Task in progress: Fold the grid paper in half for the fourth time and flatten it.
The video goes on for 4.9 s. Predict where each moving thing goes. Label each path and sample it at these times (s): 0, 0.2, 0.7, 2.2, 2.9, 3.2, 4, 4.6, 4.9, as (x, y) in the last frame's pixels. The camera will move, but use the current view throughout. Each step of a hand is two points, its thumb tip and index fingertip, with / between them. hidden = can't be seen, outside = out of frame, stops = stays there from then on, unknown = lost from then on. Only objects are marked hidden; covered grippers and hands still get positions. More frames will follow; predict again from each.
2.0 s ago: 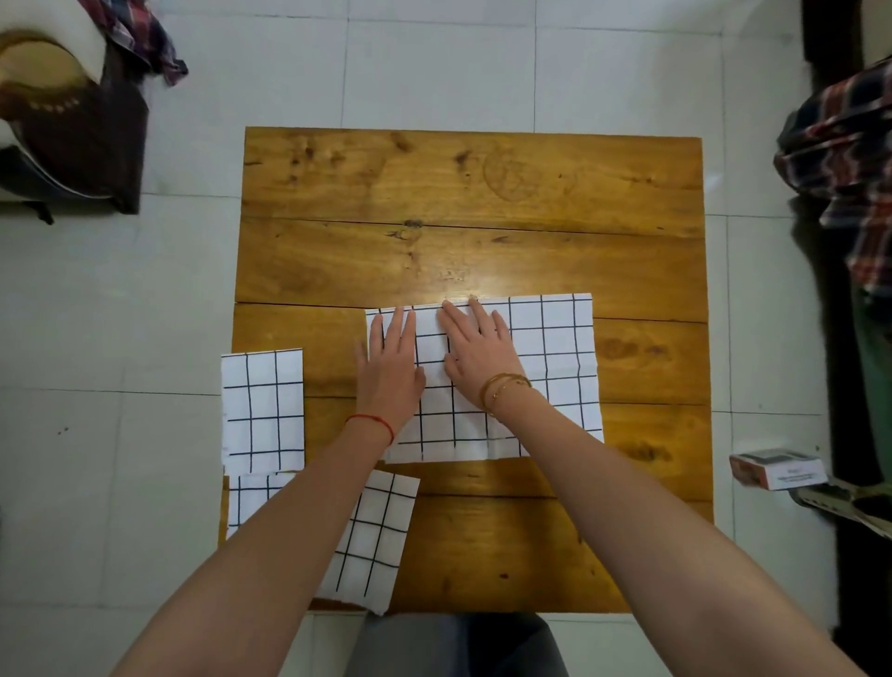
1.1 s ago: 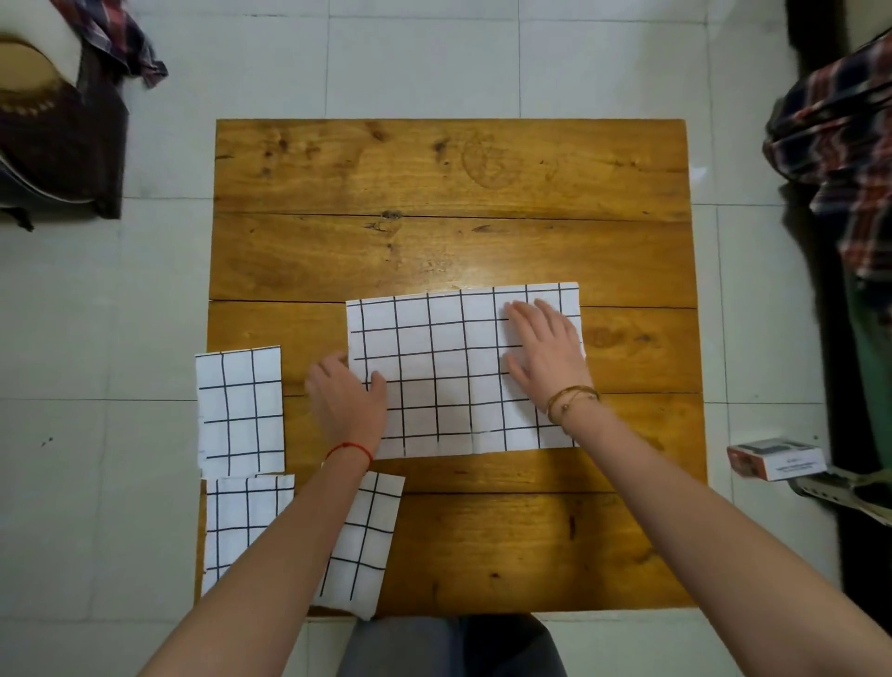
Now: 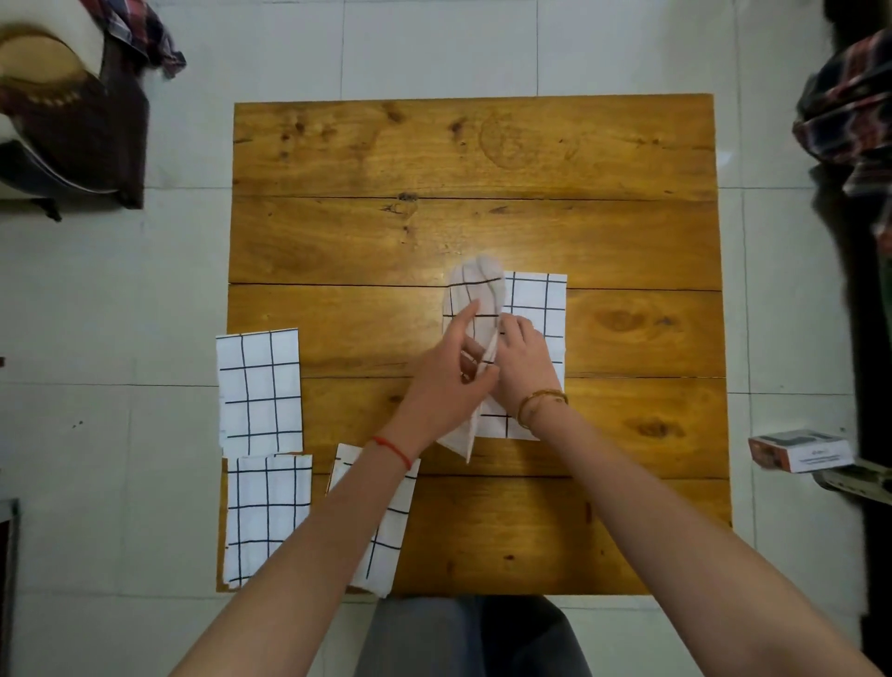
white grid paper: (502, 356) (506, 352) (509, 350) (504, 357) (506, 362) (499, 356) (511, 382) (504, 410) (501, 389)
left hand: (498, 365)/(479, 297) (558, 375)/(518, 302) (467, 337)/(454, 281) (447, 448)/(448, 393) (456, 364)/(444, 361) (450, 358)/(438, 348) (457, 384)/(442, 388) (455, 385)/(439, 369) (456, 383)/(435, 352)
right hand: (491, 367)/(494, 337) (569, 335)/(559, 330) (547, 317)/(545, 279) (507, 328)/(495, 289) (563, 361)/(570, 363) (557, 355)/(562, 353) (578, 377)/(562, 358) (574, 368)/(572, 346) (561, 364)/(565, 340)

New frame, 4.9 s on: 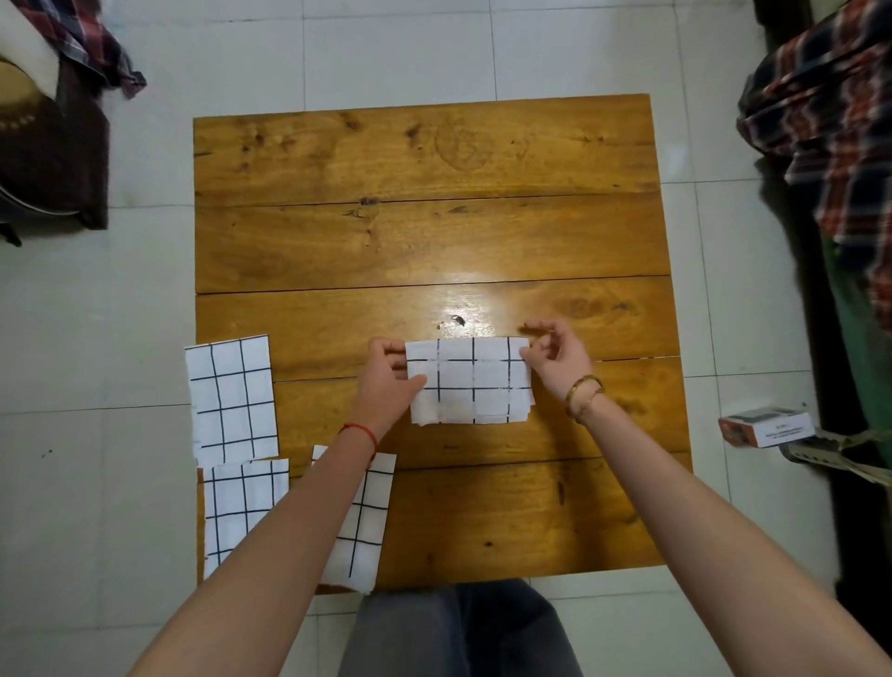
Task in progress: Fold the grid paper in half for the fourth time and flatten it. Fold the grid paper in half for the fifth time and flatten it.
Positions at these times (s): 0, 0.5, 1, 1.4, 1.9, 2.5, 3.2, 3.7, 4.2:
white grid paper: (470, 380) (468, 374) (472, 378) (469, 380) (470, 385) (462, 391) (359, 375) (300, 383) (301, 381)
left hand: (426, 377)/(404, 348) (434, 395)/(421, 343) (439, 397)/(424, 348) (431, 447)/(429, 413) (436, 453)/(430, 409) (463, 418)/(452, 427) (337, 396)/(320, 377) (266, 405)/(259, 372) (215, 425)/(174, 391)
right hand: (525, 352)/(528, 328) (447, 387)/(438, 343) (511, 375)/(513, 341) (469, 410)/(463, 392) (520, 405)/(519, 399) (494, 357)/(495, 353) (397, 380)/(397, 372) (350, 397)/(362, 385) (323, 398)/(357, 344)

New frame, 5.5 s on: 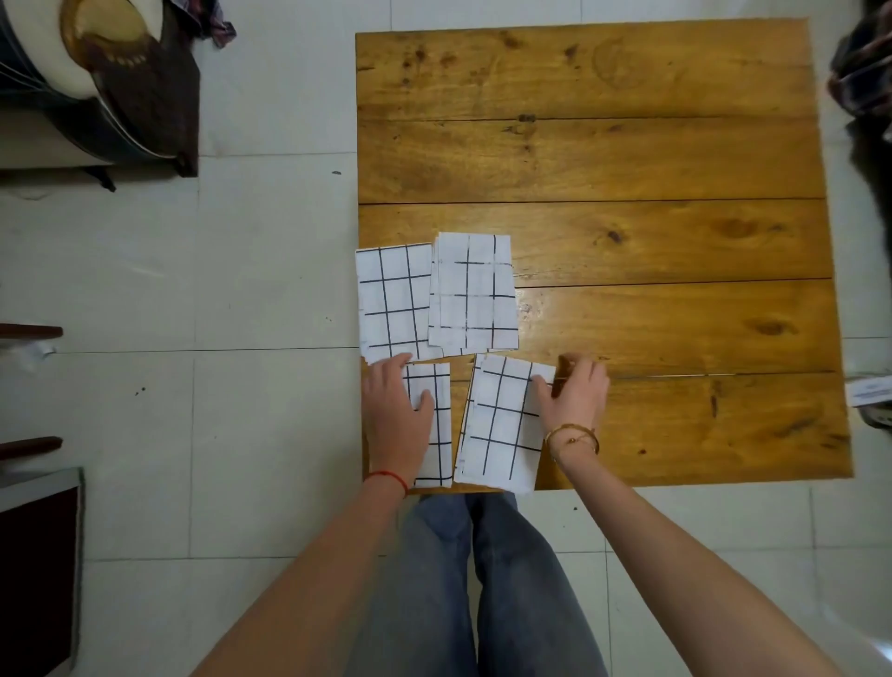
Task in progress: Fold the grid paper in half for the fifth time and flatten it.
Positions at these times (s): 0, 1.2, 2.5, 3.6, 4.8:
left hand: (425, 390)/(410, 355) (386, 382)/(357, 339) (415, 443)/(380, 389) (403, 418)/(369, 365) (400, 430)/(363, 377)
right hand: (538, 376)/(567, 359) (511, 339)/(528, 300) (483, 422)/(521, 364) (489, 384)/(529, 330) (499, 403)/(536, 353)

